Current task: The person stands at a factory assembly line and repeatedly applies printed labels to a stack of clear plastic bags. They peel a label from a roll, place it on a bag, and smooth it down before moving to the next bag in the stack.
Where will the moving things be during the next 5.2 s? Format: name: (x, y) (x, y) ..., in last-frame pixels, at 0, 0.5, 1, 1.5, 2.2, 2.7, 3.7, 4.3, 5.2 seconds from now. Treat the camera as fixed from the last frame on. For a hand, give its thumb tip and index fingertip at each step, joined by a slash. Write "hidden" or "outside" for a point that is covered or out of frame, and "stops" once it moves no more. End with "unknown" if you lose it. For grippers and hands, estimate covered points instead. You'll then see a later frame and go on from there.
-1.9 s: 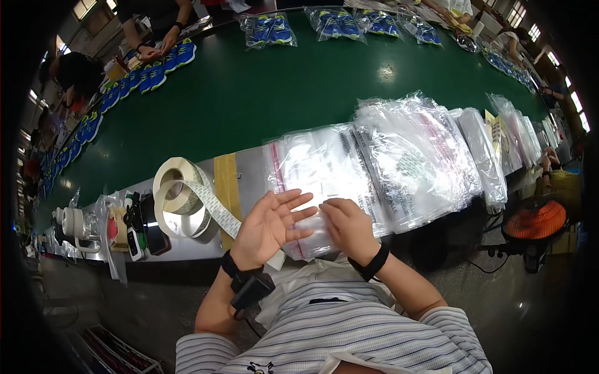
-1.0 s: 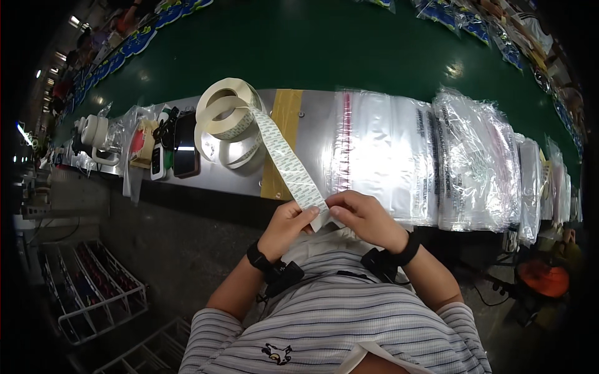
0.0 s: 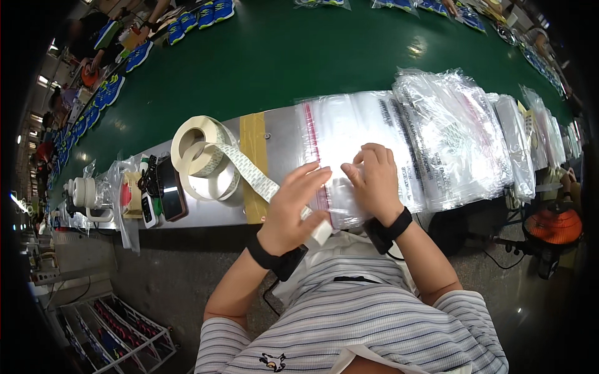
clear plastic bag: (360, 157) (359, 154) (360, 150) (360, 159) (456, 141) stops
small white label: (330, 177) (353, 163) (373, 152) (369, 173) hidden hidden hidden hidden hidden
small white label: hidden hidden hidden hidden hidden (300, 205) hidden (344, 188) hidden
left hand: (333, 213)/(325, 169) (340, 227)/(331, 182) (370, 143)/(381, 148) (294, 147)/(319, 151) (282, 234)/(288, 239) (283, 213)/(274, 205) (341, 220)/(331, 184) (348, 189)/(347, 174) (310, 154)/(341, 158)
right hand: (345, 167)/(360, 162) (348, 165)/(357, 161) (418, 149)/(406, 153) (355, 202)/(357, 182) (494, 180)/(500, 175) (315, 210)/(316, 208) (349, 166)/(356, 160) (381, 166)/(384, 167) (370, 189)/(373, 173)

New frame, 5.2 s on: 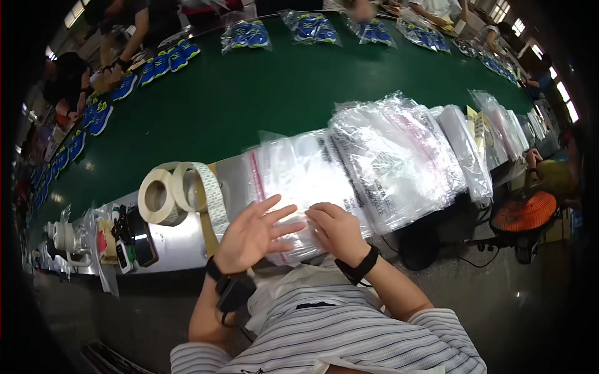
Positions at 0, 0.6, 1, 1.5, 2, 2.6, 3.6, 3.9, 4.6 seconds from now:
clear plastic bag: (307, 194) (393, 162) (393, 162) (393, 162) (393, 162) (393, 162) hidden hidden hidden
clear plastic bag: hidden (305, 192) (305, 192) (305, 192) (305, 192) (306, 193) (396, 152) (395, 160) (395, 160)
small white label: hidden hidden (258, 246) (223, 230) (258, 218) (302, 201) hidden hidden hidden
left hand: (252, 201)/(282, 200) (247, 263)/(256, 260) (243, 248)/(226, 236) (210, 224)/(212, 221) (294, 256)/(278, 230) (283, 190)/(305, 190) (215, 251)/(208, 240) (240, 234)/(244, 225) (258, 241)/(251, 231)
right hand: (314, 223)/(315, 209) (337, 228)/(336, 216) (268, 251)/(270, 248) (269, 247)/(275, 242) (302, 205)/(308, 201) (314, 204)/(316, 205) (436, 171)/(439, 177) (349, 211)/(351, 197) (256, 233)/(259, 229)

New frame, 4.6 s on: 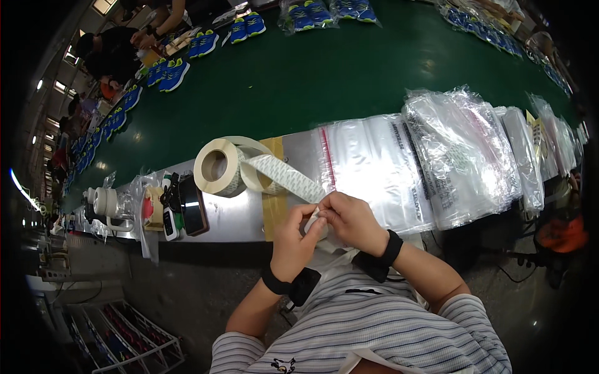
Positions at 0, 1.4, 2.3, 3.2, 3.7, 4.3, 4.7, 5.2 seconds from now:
clear plastic bag: (374, 176) (372, 174) (458, 156) (459, 157) (459, 157) (459, 157) hidden hidden
clear plastic bag: hidden hidden (372, 179) (372, 179) (374, 176) (371, 175) (424, 157) (461, 155)
small white label: (313, 219) (385, 183) hidden hidden hidden hidden hidden hidden
small white label: hidden hidden hidden (295, 209) (332, 194) (372, 177) hidden hidden
left hand: (323, 221)/(317, 210) (382, 170)/(394, 171) (299, 218)/(302, 214) (291, 205)/(293, 203) (352, 232)/(345, 209) (363, 152)/(386, 166) (250, 218)/(248, 202) (305, 200)/(311, 190)
right hand: (322, 213)/(326, 209) (405, 178)/(405, 178) (463, 201)/(470, 192) (322, 219)/(330, 218) (377, 182)/(382, 184) (375, 201)/(375, 192) (461, 167)/(461, 164) (363, 226)/(360, 213)

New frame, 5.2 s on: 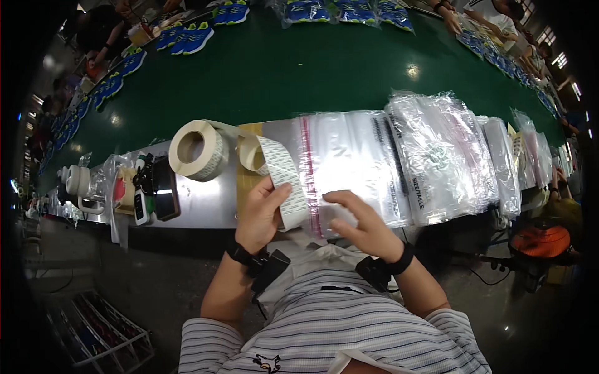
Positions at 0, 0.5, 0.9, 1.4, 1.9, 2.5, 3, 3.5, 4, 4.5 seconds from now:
clear plastic bag: (352, 171) (352, 171) (352, 171) (353, 166) (353, 167) (349, 171) (439, 157) stops
small white label: hidden (290, 198) (312, 188) (335, 177) (355, 167) hidden hidden hidden hidden hidden
small white label: hidden hidden hidden hidden hidden hidden hidden (288, 195) (303, 185) (324, 185)
left hand: (285, 186)/(292, 176) (292, 199)/(291, 196) (322, 214)/(318, 191) (329, 224)/(322, 199) (360, 157)/(368, 161) (329, 185)/(333, 167) (256, 209)/(235, 181) (281, 199)/(280, 186) (301, 201)/(295, 179) (328, 232)/(317, 196)
right hand: (343, 216)/(340, 203) (297, 202)/(297, 200) (329, 187)/(343, 177) (342, 181)/(350, 174) (392, 172)/(385, 176) (396, 172)/(391, 170) (447, 192)/(447, 192) (301, 205)/(300, 202) (328, 189)/(338, 186) (342, 187)/(355, 182)

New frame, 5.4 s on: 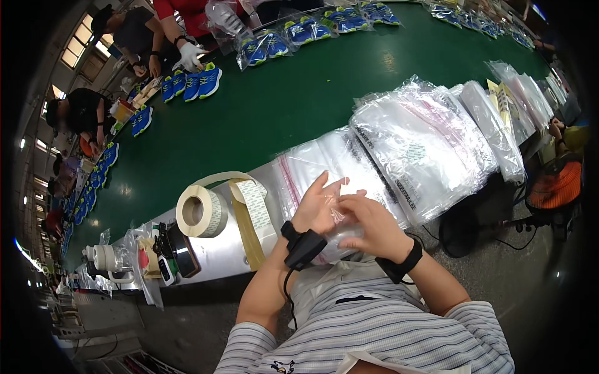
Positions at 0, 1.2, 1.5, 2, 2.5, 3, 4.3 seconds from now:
clear plastic bag: (337, 192) (421, 148) (421, 148) (421, 148) (421, 148) (421, 148) hidden
clear plastic bag: hidden (331, 191) (331, 191) (331, 191) (329, 193) (329, 191) (427, 143)
small white label: hidden (273, 237) (273, 242) (318, 228) (306, 226) (344, 197) hidden
left hand: (324, 175)/(352, 181) (275, 238)/(260, 222) (278, 239)/(272, 231) (310, 229)/(312, 227) (295, 222)/(300, 230) (343, 181)/(348, 179) (254, 233)/(234, 219)
right hand: (346, 223)/(345, 211) (285, 241)/(287, 242) (283, 239)/(282, 234) (324, 209)/(335, 197) (331, 203)/(336, 197) (364, 178)/(362, 178) (412, 155)/(426, 136)

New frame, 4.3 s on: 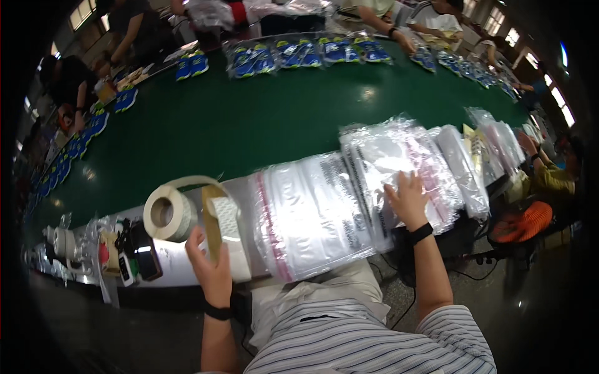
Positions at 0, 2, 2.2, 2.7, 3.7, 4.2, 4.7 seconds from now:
clear plastic bag: (312, 217) (306, 211) (309, 215) (306, 213) (391, 185) stops
small white label: hidden hidden (290, 229) (311, 218) hidden hidden hidden
small white label: hidden hidden hidden hidden hidden (261, 259) (249, 253)
left hand: (223, 246)/(204, 229) (291, 269)/(274, 240) (272, 216)/(305, 214) (300, 200)/(320, 210) (230, 264)/(240, 253) (254, 264)/(256, 268) (255, 258)/(251, 246)
right hand: (383, 188)/(399, 171) (312, 220)/(316, 218) (312, 227)/(313, 227) (316, 235)/(319, 217) (277, 255)/(275, 246) (257, 236)/(259, 248) (255, 253)/(255, 251)

